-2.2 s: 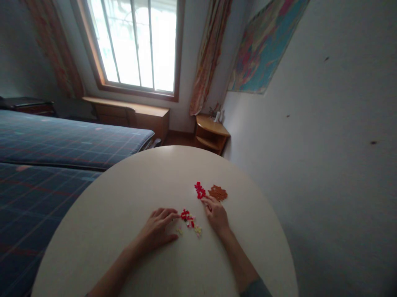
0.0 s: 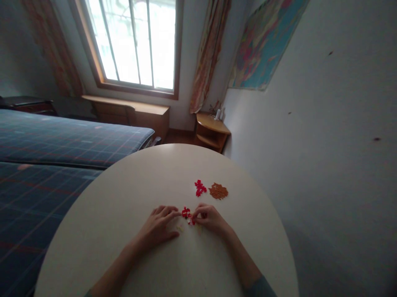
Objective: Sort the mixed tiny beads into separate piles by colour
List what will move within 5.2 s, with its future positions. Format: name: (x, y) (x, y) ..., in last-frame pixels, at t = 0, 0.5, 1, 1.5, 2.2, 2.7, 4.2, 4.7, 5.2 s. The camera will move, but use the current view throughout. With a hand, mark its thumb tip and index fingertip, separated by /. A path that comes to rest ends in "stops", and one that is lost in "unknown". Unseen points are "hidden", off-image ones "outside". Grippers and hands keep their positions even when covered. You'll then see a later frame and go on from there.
tiny red bead: (193, 222) (192, 222) (192, 219) (193, 217) (193, 216) (200, 203) (203, 196) stops
right hand: (193, 220)/(191, 221) (194, 222)/(192, 221) (193, 222)/(192, 220) (193, 217)/(194, 218) (194, 216)/(194, 217) (201, 203)/(201, 204) (209, 204)/(201, 198) (208, 205)/(201, 195) (208, 204)/(201, 194)

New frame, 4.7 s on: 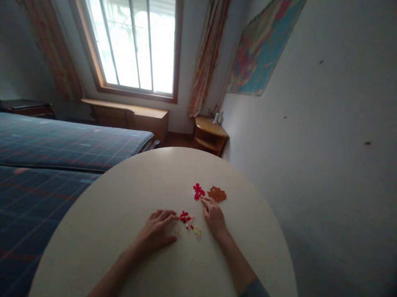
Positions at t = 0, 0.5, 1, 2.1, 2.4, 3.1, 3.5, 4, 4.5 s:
tiny red bead: hidden hidden hidden (191, 218) (192, 217) (201, 204) stops
left hand: (172, 237)/(179, 220) (172, 237)/(180, 220) (172, 237)/(180, 220) (174, 234)/(180, 222) (174, 229)/(177, 224) (172, 226)/(171, 229) (170, 222)/(171, 225) (167, 214)/(165, 215) (155, 203)/(152, 203)
right hand: (206, 208)/(199, 199) (206, 208)/(199, 198) (206, 207)/(200, 198) (195, 219)/(191, 219) (194, 220)/(192, 218) (203, 205)/(201, 205) (204, 206)/(201, 207) (207, 204)/(203, 204) (208, 206)/(203, 209)

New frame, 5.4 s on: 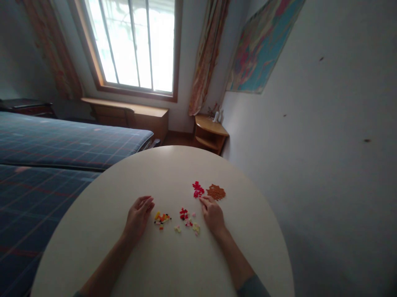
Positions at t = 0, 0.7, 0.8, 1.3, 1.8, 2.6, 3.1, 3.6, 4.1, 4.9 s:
tiny red bead: hidden hidden hidden hidden (172, 212) (177, 219) (199, 203) (201, 203) (200, 200) (201, 198)
left hand: (153, 200)/(149, 198) (151, 199)/(151, 198) (151, 199)/(151, 198) (156, 201)/(153, 199) (171, 215)/(169, 211) (175, 222)/(175, 220) (172, 220)/(176, 218) (173, 220)/(178, 216) (175, 225)/(183, 217) (174, 221)/(177, 220)
right hand: (205, 205)/(198, 198) (205, 205)/(198, 197) (204, 205)/(198, 197) (209, 204)/(202, 201) (188, 215)/(182, 213) (180, 219)/(179, 220) (201, 203)/(200, 205) (207, 204)/(202, 204) (205, 205)/(200, 204) (204, 203)/(199, 203)

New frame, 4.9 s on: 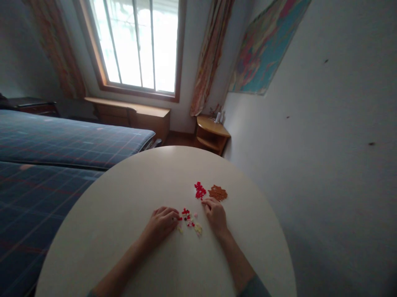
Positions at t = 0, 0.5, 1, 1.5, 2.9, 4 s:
tiny red bead: (180, 219) (177, 220) (177, 219) (176, 217) (180, 218) (202, 200)
left hand: (176, 221)/(179, 220) (176, 220)/(177, 221) (174, 219)/(175, 220) (172, 218)/(174, 219) (177, 218)/(176, 219) (178, 230)/(179, 227)
right hand: (206, 204)/(200, 204) (206, 205)/(199, 201) (206, 205)/(199, 201) (206, 204)/(200, 202) (180, 219)/(181, 217) (204, 201)/(203, 202)

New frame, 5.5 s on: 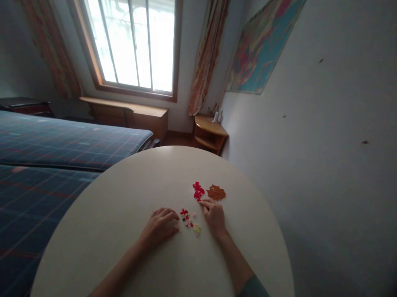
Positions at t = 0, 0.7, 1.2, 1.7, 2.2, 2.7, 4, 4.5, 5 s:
tiny red bead: hidden hidden hidden (186, 212) (187, 211) (194, 210) (204, 201) stops
left hand: (175, 228)/(178, 221) (175, 228)/(178, 221) (176, 228)/(178, 221) (176, 226)/(183, 214) (175, 225)/(182, 214) (175, 220)/(180, 218) (174, 221)/(174, 223) stops
right hand: (205, 206)/(197, 203) (205, 205)/(197, 202) (204, 206)/(197, 201) (200, 210)/(191, 206) (195, 214)/(185, 214) (196, 211)/(193, 212) (207, 204)/(204, 204) (209, 204)/(204, 207) (208, 205)/(201, 204)

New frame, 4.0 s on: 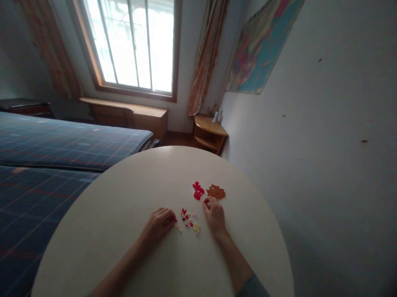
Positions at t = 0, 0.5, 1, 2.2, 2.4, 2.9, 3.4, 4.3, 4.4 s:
left hand: (174, 221)/(174, 223) (174, 221)/(174, 222) (174, 220)/(175, 222) (174, 220)/(177, 218) (174, 220)/(177, 219) (173, 219)/(174, 221) (170, 213)/(171, 216) (176, 220)/(175, 223) (175, 221)/(175, 224)
right hand: (206, 203)/(204, 204) (209, 204)/(204, 207) (208, 205)/(201, 204) (205, 205)/(199, 199) (205, 205)/(199, 199) (207, 205)/(201, 198) (206, 206)/(199, 200) (179, 221)/(178, 220) (179, 221)/(178, 221)

